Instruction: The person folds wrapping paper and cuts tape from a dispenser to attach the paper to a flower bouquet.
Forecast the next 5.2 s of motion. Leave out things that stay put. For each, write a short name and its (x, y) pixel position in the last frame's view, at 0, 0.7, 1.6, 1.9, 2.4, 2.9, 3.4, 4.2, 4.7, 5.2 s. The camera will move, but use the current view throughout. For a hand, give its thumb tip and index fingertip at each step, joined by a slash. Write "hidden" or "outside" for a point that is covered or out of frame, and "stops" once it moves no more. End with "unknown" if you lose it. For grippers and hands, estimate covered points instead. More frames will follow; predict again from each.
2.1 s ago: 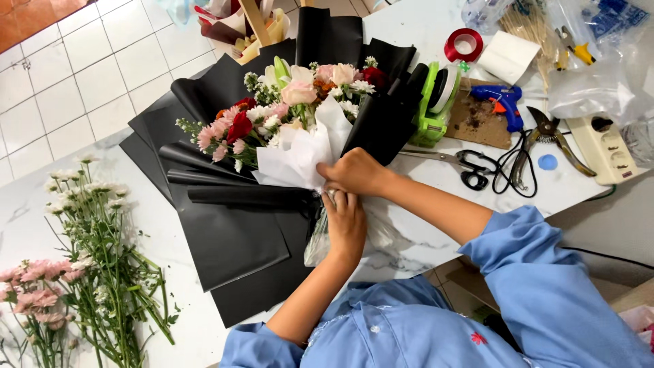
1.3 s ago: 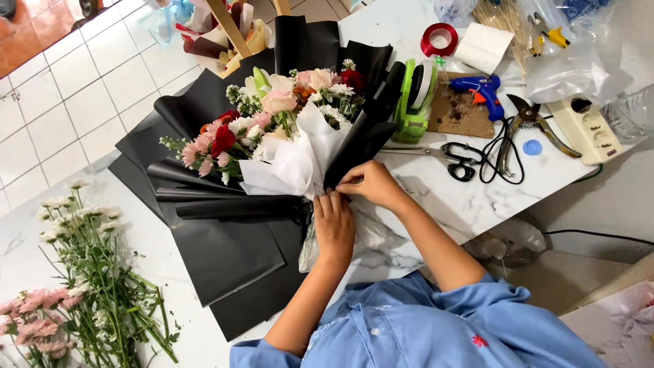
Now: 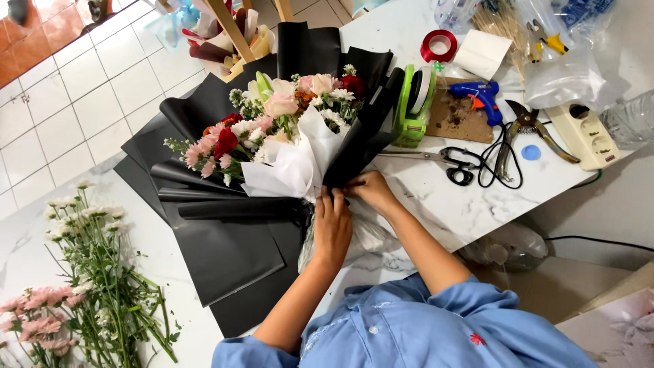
left hand: (345, 208)/(338, 197) (342, 208)/(339, 197) (340, 205)/(339, 196) (340, 207)/(339, 196) (340, 208)/(341, 197) (339, 207)/(342, 193) (337, 207)/(347, 191) (324, 194)/(310, 204) (322, 205)/(321, 210) (321, 206)/(317, 209)
right hand: (344, 189)/(344, 185) (348, 188)/(349, 186) (337, 199)/(350, 177) (350, 195)/(345, 190) (355, 199)/(350, 192) (351, 191)/(352, 187) (355, 193)/(355, 188) (330, 213)/(332, 199) (326, 213)/(333, 194) (400, 166)/(400, 142)

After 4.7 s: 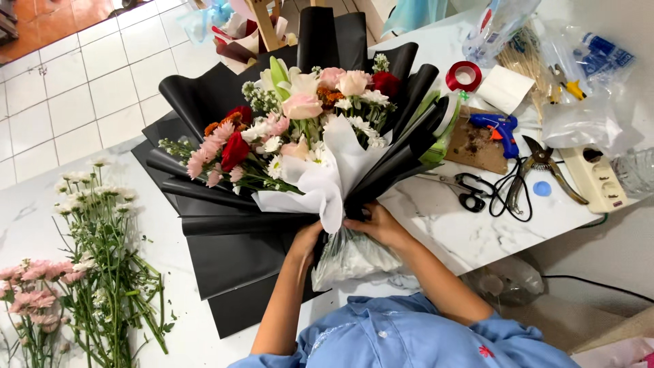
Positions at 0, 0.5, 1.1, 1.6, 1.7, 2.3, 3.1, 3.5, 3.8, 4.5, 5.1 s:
flower bouquet wrapped in black and white paper: (305, 155) (308, 164) (314, 174) (305, 176) (306, 176) (304, 173) (293, 170) (295, 169) (292, 172) (288, 167) (288, 167)
strip of clear tape: hidden hidden hidden hidden hidden hidden hidden hidden hidden (421, 191) (407, 205)
left hand: (331, 211)/(328, 217) (331, 212)/(326, 215) (338, 228)/(329, 226) (331, 224)/(323, 225) (331, 224)/(323, 224) (330, 220)/(323, 221) (321, 214)/(316, 220) (331, 206)/(312, 221) (300, 245)/(291, 238) (431, 155)/(423, 158) (415, 158)/(414, 160)
right hand: (338, 220)/(345, 202) (416, 183)/(419, 160) (418, 210)/(406, 203) (412, 179)/(398, 172) (414, 181)/(402, 176) (426, 182)/(421, 169) (441, 143)/(439, 138) (436, 170)/(431, 163) (442, 168)/(431, 161) (420, 230)/(418, 226) (407, 248)/(404, 241)

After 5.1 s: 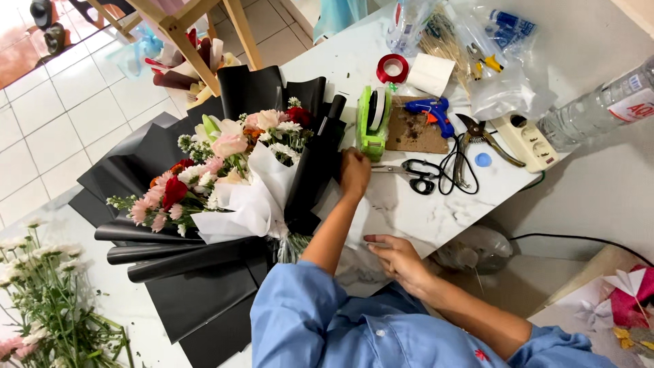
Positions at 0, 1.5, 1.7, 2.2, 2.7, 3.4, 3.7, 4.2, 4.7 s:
strip of clear tape: (363, 204) (312, 222) (313, 217) (310, 219) (312, 220) hidden hidden hidden hidden
left hand: (363, 157)/(363, 159) (273, 246)/(271, 250) (272, 245)/(270, 256) (268, 234)/(262, 244) (279, 221)/(267, 239) (284, 238)/(277, 244) (278, 238)/(272, 243) (270, 227)/(263, 235) (277, 227)/(262, 232)
right hand: (368, 247)/(366, 240) (353, 208)/(352, 206) (352, 201)/(353, 198) (340, 206)/(357, 200) (338, 206)/(355, 201) (320, 211)/(336, 209) (321, 209)/(337, 204) (332, 184)/(336, 182) (350, 184)/(348, 174)

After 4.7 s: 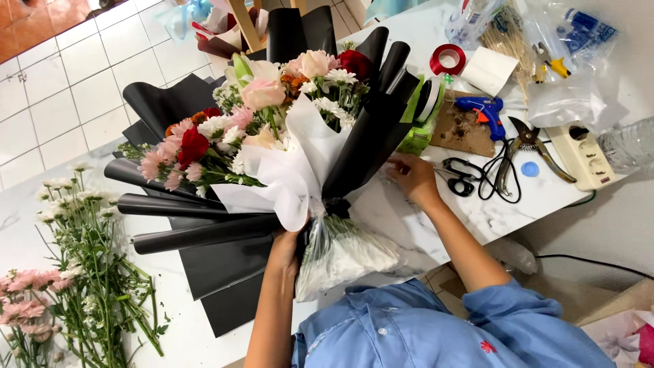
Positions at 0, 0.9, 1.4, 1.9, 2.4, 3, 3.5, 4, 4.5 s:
flower bouquet wrapped in black and white paper: (272, 156) (285, 148) (283, 150) (289, 147) (290, 153) (278, 148) (283, 150) (289, 147) (290, 142)
left hand: (316, 200)/(296, 204) (324, 203)/(305, 203) (322, 208)/(306, 208) (328, 208)/(312, 207) (329, 214)/(315, 210) (322, 210)/(317, 208) (316, 218)/(316, 214) (317, 223)/(320, 219) (306, 220)/(310, 217)
right hand: (389, 170)/(388, 160) (376, 183)/(366, 172) (368, 194)/(373, 195) (357, 186)/(358, 187) (358, 182)/(357, 182) (346, 180)/(341, 178) (368, 212)/(360, 199) (333, 229)/(336, 209) (328, 225)/(334, 209)

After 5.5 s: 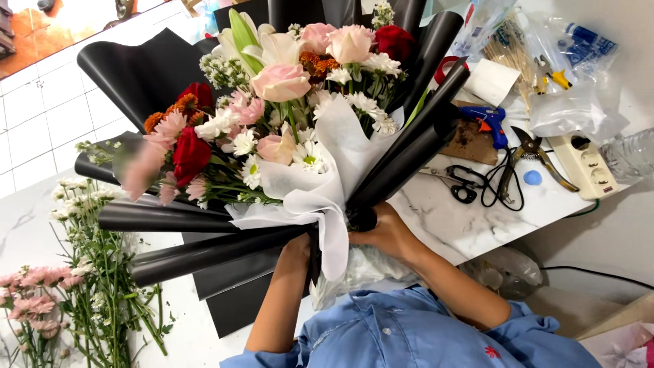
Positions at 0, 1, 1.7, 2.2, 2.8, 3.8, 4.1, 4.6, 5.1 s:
flower bouquet wrapped in black and white paper: (288, 157) (297, 158) (303, 155) (292, 167) (304, 157) (306, 157) (302, 158) (297, 156) (305, 156)
left hand: (299, 242)/(303, 239) (303, 219)/(302, 216) (310, 227)/(307, 226) (304, 241)/(301, 237) (300, 228)/(299, 223) (321, 226)/(319, 224) (327, 226)/(326, 222) (355, 228)/(335, 213) (313, 235)/(310, 234)
right hand: (346, 237)/(347, 206) (346, 236)/(347, 202) (343, 229)/(347, 204) (342, 240)/(342, 217) (347, 229)/(346, 206) (344, 223)/(351, 202) (336, 222)/(347, 204) stops

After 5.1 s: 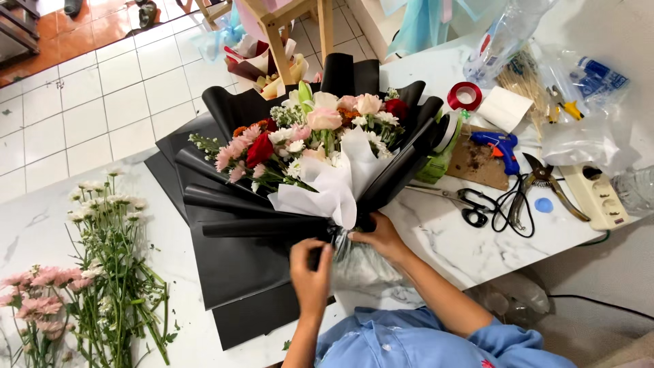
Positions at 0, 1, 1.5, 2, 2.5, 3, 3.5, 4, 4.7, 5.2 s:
flower bouquet wrapped in black and white paper: (320, 169) (305, 177) (304, 178) (303, 177) (310, 174) (307, 174) (308, 175) (334, 150) (337, 148) (342, 143)
flat black wrapping paper sheet: (239, 254) (239, 254) (239, 254) (239, 254) (239, 254) (239, 254) (239, 254) (234, 236) (223, 232) (223, 229)
left hand: (326, 247)/(322, 246) (339, 232)/(348, 225) (315, 247)/(309, 238) (339, 217)/(321, 222) (329, 215)/(316, 218) (321, 226)/(313, 227) (326, 232)/(314, 225) (337, 243)/(334, 216) (290, 257)/(266, 232) (202, 277)/(190, 278)
right hand: (347, 235)/(351, 212) (348, 228)/(353, 223) (351, 223)/(346, 215) (342, 218)/(351, 212) (382, 210)/(387, 208) (371, 137)/(380, 138) (339, 226)/(349, 215) (365, 204)/(368, 190) (367, 201)/(380, 189) (308, 282)/(299, 257)

